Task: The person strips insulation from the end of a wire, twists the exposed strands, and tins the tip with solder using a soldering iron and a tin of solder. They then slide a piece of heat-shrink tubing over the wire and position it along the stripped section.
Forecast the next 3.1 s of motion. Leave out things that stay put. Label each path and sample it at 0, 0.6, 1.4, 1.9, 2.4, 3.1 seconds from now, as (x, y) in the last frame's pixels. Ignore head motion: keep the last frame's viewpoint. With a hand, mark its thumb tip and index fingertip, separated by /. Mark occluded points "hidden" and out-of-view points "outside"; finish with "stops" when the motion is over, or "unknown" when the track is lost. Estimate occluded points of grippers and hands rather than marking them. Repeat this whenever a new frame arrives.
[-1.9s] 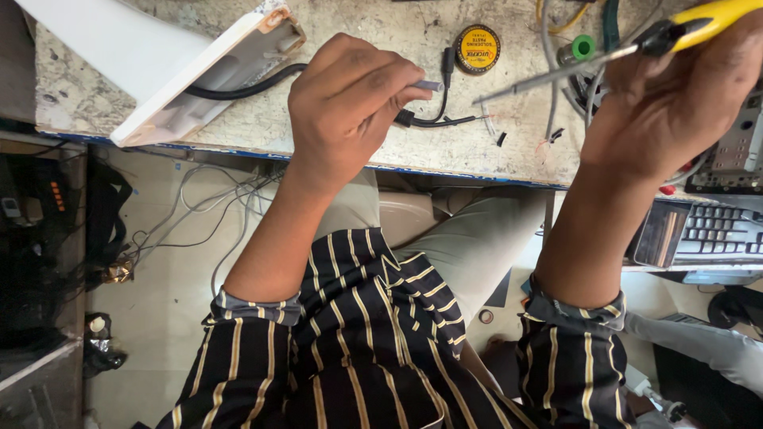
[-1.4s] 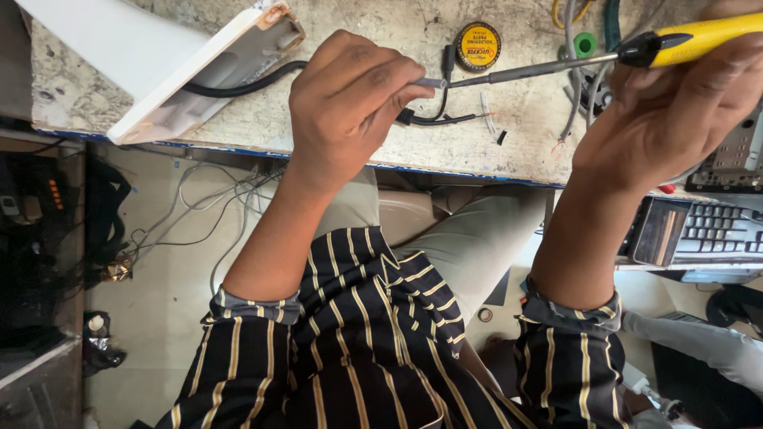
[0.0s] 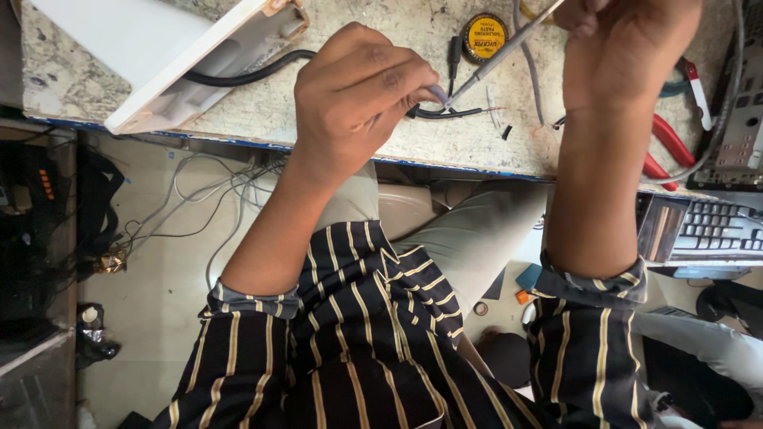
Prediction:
yellow-handled soldering iron: (525, 32) (555, 34) (646, 26) (623, 19) (561, 20) (607, 33)
right hand: outside/(613, 13) outside/(643, 13) (734, 43)/(750, 18) (744, 33)/outside outside/(637, 0) (720, 10)/(657, 15)

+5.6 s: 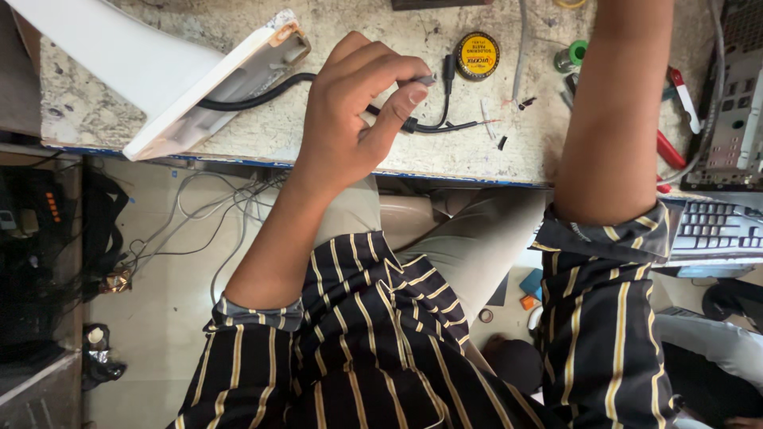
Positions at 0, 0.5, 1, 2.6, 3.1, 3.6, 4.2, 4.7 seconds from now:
short grey tubing piece: (420, 81) (433, 94) hidden (576, 167) (597, 169) (588, 165) (572, 172) (566, 175)
small blade with red and white handle: (684, 99) (684, 99) (684, 99) hidden (551, 196) (541, 176) (529, 173) (526, 170)
left hand: (427, 91)/(422, 76) (433, 101)/(429, 99) (540, 159)/(550, 154) (562, 174)/(577, 161) (592, 176)/(596, 165) (580, 171)/(589, 160) stops

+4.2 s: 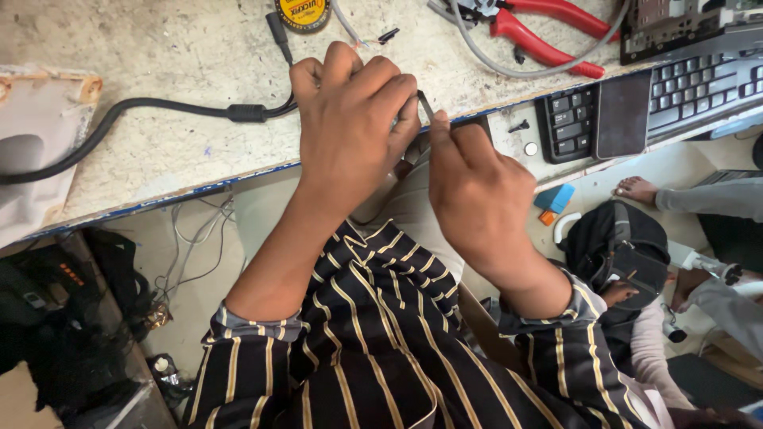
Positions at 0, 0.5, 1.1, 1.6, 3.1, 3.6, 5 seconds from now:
short grey tubing piece: (402, 113) (396, 120) hidden hidden hidden (384, 124) (265, 51)
small blade with red and white handle: (427, 107) (421, 106) (411, 103) (395, 112) (374, 137) (502, 42) (414, 58)
left hand: (413, 105)/(408, 92) (412, 106)/(406, 96) (402, 105)/(397, 95) (392, 125)/(385, 112) (382, 145)/(373, 134) (379, 136)/(373, 123) (255, 75)/(238, 51)
right hand: (442, 142)/(436, 112) (429, 148)/(428, 112) (424, 144)/(417, 112) (410, 157)/(405, 122) (400, 162)/(393, 146) (532, 44)/(534, 46) (285, 32)/(289, 40)

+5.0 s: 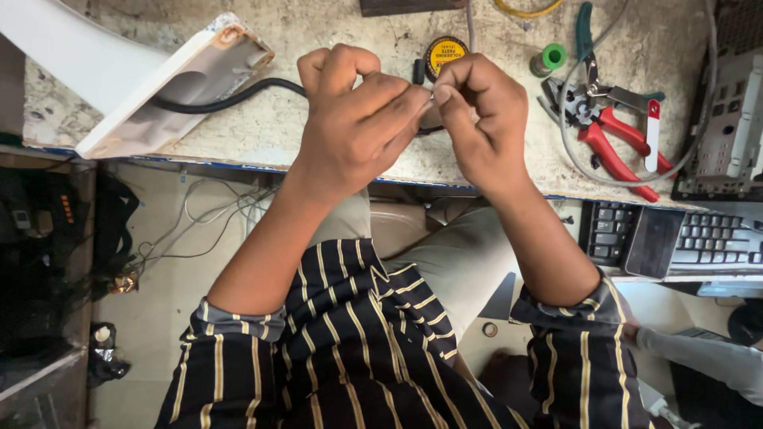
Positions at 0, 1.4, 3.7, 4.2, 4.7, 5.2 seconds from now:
short grey tubing piece: (428, 98) hidden (300, 44) (327, 46) (329, 49) (327, 54)
left hand: (412, 112)/(420, 91) (435, 142)/(435, 118) (304, 58)/(288, 30) (327, 61)/(313, 31) (329, 60)/(315, 34) (328, 68)/(313, 44)
right hand: (445, 89)/(445, 96) (647, 18)/(644, 32) unknown

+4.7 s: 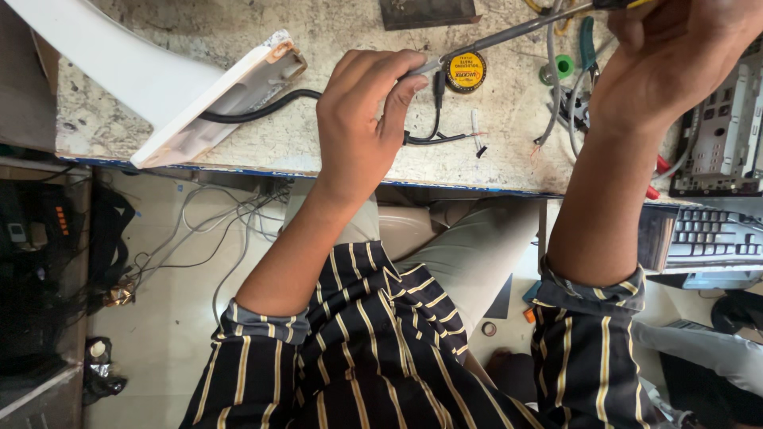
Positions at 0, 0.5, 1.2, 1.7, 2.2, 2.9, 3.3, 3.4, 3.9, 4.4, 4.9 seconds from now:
yellow-handled soldering iron: (578, 8) (552, 18) (569, 17) (556, 19) (547, 24) hidden hidden hidden hidden hidden hidden
short grey tubing piece: (424, 68) (422, 72) (429, 72) (427, 69) (428, 73) (423, 75) (419, 66) (418, 67) (445, 87) (505, 129) (561, 107)
left hand: (421, 77)/(416, 56) (419, 84)/(414, 64) (422, 84)/(417, 64) (421, 82)/(414, 62) (425, 85)/(414, 64) (421, 91)/(408, 66) (419, 86)/(406, 56) (416, 87)/(403, 57) (440, 102)/(425, 43) (490, 142)/(497, 84) (499, 142)/(498, 126)
right hand: (724, 3)/outside outside outside/(682, 29) (743, 5)/(661, 13) (728, 11)/(660, 1) unknown

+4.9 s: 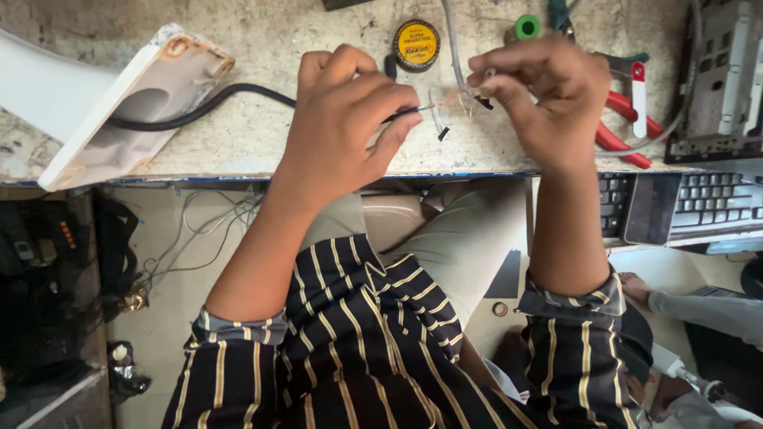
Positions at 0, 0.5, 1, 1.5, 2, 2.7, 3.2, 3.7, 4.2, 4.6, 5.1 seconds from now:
short grey tubing piece: (486, 75) (454, 106) (454, 107) (450, 107) (447, 114) (436, 111) stops
left hand: (415, 124)/(408, 105) (395, 124)/(387, 102) (395, 121)/(390, 105) (398, 123)/(389, 108) (403, 122)/(406, 107) (398, 125)/(401, 111) (405, 125)/(398, 112) (404, 126)/(395, 115) (397, 128)/(394, 117) (400, 130)/(396, 116) (405, 131)/(398, 110)
right hand: (484, 73)/(496, 54) (461, 96)/(471, 87) (463, 105)/(472, 93) (459, 104)/(470, 97) (452, 113)/(467, 101) (443, 116)/(454, 94) (451, 113)/(468, 92) (456, 110)/(470, 92) stops

